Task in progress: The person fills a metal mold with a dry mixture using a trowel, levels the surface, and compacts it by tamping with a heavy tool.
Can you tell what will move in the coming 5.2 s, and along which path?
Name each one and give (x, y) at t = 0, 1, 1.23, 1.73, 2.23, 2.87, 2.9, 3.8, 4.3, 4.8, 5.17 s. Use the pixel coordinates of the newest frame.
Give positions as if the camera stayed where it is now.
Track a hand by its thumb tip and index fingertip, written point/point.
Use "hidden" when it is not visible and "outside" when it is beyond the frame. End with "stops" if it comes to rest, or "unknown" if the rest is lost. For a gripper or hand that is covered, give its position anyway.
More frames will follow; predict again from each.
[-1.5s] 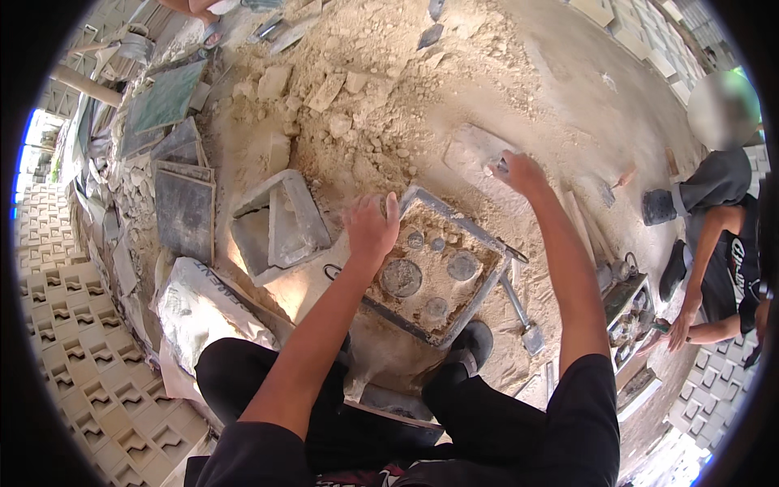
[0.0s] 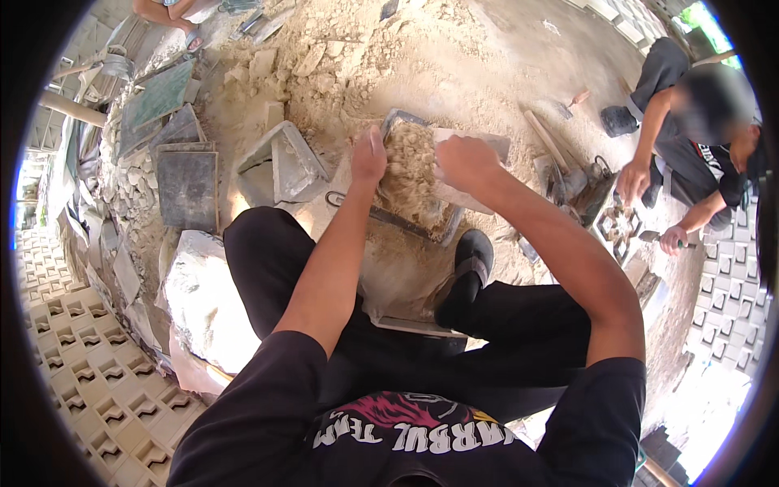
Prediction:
flat rectangular trowel with metal handle: (472, 168) (561, 210) (555, 213) (557, 213) (536, 225) (528, 221) (528, 222) (542, 235) stops
left hand: (375, 131)/(377, 128) (442, 147)/(422, 118) (462, 156)/(451, 125) (468, 203)/(478, 175) (406, 190)/(405, 159) (412, 202)/(398, 168) (408, 200)/(392, 167) (462, 182)/(451, 146) (416, 129)/(396, 104) (428, 138)/(411, 111) (468, 191)/(467, 158)
right hand: (443, 168)/(451, 163) (569, 207)/(585, 208) (564, 209)/(580, 207) (566, 209)/(577, 204) (544, 221)/(560, 217) (535, 218)/(554, 214) (536, 220)/(555, 215) (547, 234)/(563, 232) (545, 235)/(559, 233) stops

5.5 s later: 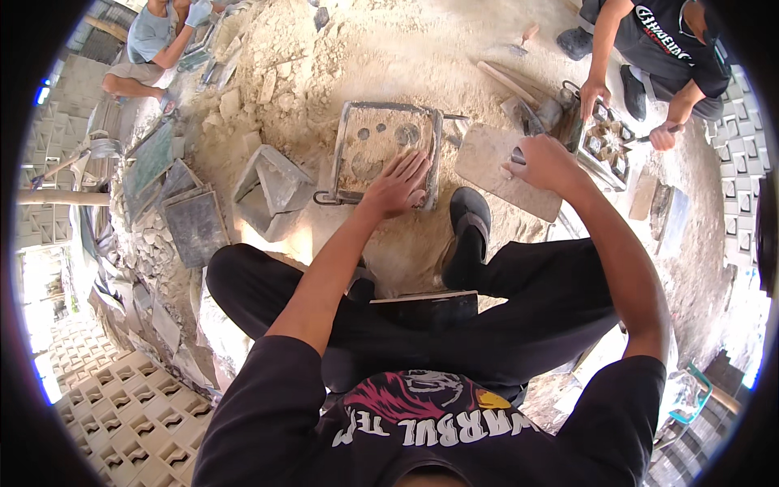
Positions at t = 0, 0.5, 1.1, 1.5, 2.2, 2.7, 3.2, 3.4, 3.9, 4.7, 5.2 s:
flat rectangular trowel with metal handle: (509, 170) (510, 177) (521, 172) (498, 149) (364, 63) (383, 61) (404, 96) (471, 81) (506, 113) (483, 148) (429, 143)
left hand: (423, 191)/(426, 160) (367, 185)/(355, 156) (440, 179)/(430, 146) (396, 124)/(381, 100) (378, 131)/(350, 107) (366, 121)/(344, 103) (361, 133)/(347, 118) (392, 143)/(369, 122) (439, 131)/(429, 107) (392, 177)/(387, 146) (352, 158)/(338, 139)
right hand: (508, 167)/(527, 160) (512, 172)/(530, 162) (522, 168)/(541, 165) (504, 141)/(521, 136) (361, 79)/(369, 75) (389, 61)/(398, 52) (413, 118)/(415, 118) (473, 94)/(479, 94) (516, 115)/(529, 103) (482, 138)/(505, 138) (425, 136)/(445, 150)

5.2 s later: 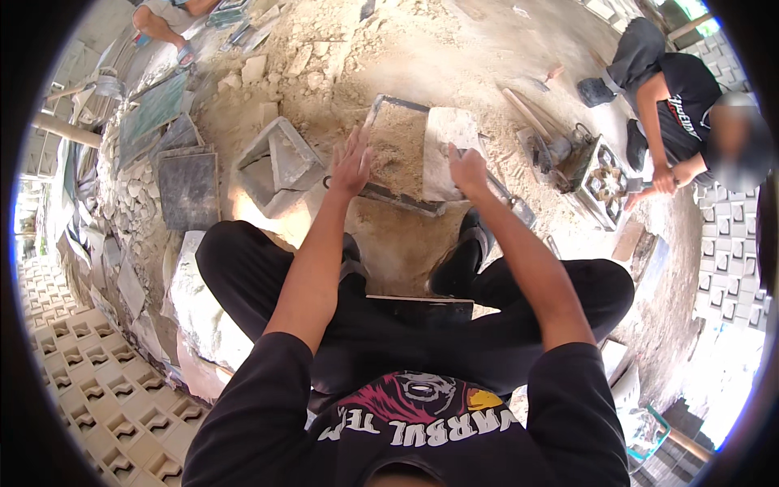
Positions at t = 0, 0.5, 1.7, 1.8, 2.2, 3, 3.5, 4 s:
flat rectangular trowel with metal handle: (450, 152) (380, 155) (410, 179) (424, 176) (433, 169) (499, 194) (463, 224) (463, 224)
metal tamper bar with heavy block head: (506, 196) (506, 196) (506, 196) (506, 196) (506, 196) (506, 196) (506, 196) (501, 118)
left hand: (373, 150)/(361, 129) (314, 146)/(343, 144) (337, 142)/(350, 157) (343, 142)/(348, 156) (365, 133)/(362, 136) (445, 191)/(441, 159) (352, 128)/(342, 127) (360, 133)/(351, 149)
right hand: (448, 145)/(462, 163) (367, 153)/(382, 161) (414, 183)/(430, 175) (430, 180)/(446, 173) (432, 173)/(449, 172) (491, 194)/(500, 207) (478, 170)/(491, 168) (506, 156)/(512, 166)

